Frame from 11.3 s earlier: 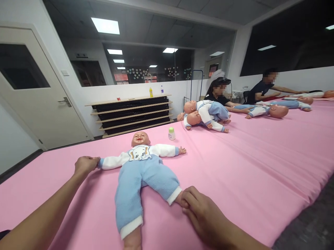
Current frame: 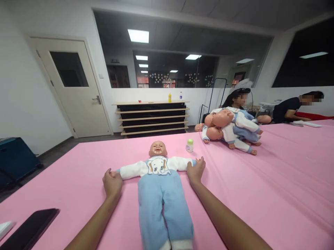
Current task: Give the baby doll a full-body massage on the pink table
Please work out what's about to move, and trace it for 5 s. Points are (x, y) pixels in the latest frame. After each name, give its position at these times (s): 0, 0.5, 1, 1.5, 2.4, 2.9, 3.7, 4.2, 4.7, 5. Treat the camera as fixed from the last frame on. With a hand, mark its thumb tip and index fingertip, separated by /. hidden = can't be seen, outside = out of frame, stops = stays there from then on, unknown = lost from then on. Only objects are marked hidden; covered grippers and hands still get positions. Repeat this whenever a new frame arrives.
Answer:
baby doll in blue elephant overalls: (159, 183) (159, 181) (159, 181) (159, 182) (159, 186) (160, 189) (165, 191) (162, 190) stops
left hand: (119, 172)/(111, 168) (118, 172)/(118, 169) (127, 166)/(123, 157) (198, 157)/(198, 162) (196, 159)/(196, 160) (195, 158)/(196, 161) (195, 158)/(194, 162) (193, 156)/(192, 160) (195, 159)/(194, 160) (194, 158)/(195, 161)
right hand: (191, 162)/(203, 157) (193, 162)/(198, 159) (198, 157)/(196, 156) (199, 156)/(194, 159) (198, 156)/(194, 162) (197, 157)/(195, 164) (198, 159)/(197, 165) (194, 158)/(194, 163) (195, 158)/(195, 162) (197, 157)/(196, 164)

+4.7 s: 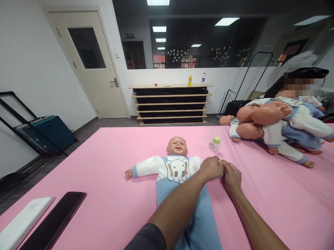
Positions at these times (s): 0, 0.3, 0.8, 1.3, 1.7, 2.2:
left hand: (223, 164)/(220, 163) (222, 163)/(221, 165) (220, 164)/(218, 167) (224, 175)/(222, 166) stops

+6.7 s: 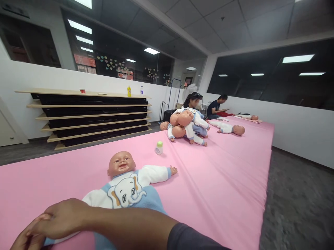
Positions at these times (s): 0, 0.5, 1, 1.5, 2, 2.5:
right hand: (28, 234)/(41, 230) (33, 229)/(40, 230) (49, 205)/(45, 217) (43, 207)/(48, 216) (46, 204)/(47, 216) (50, 203)/(48, 213)

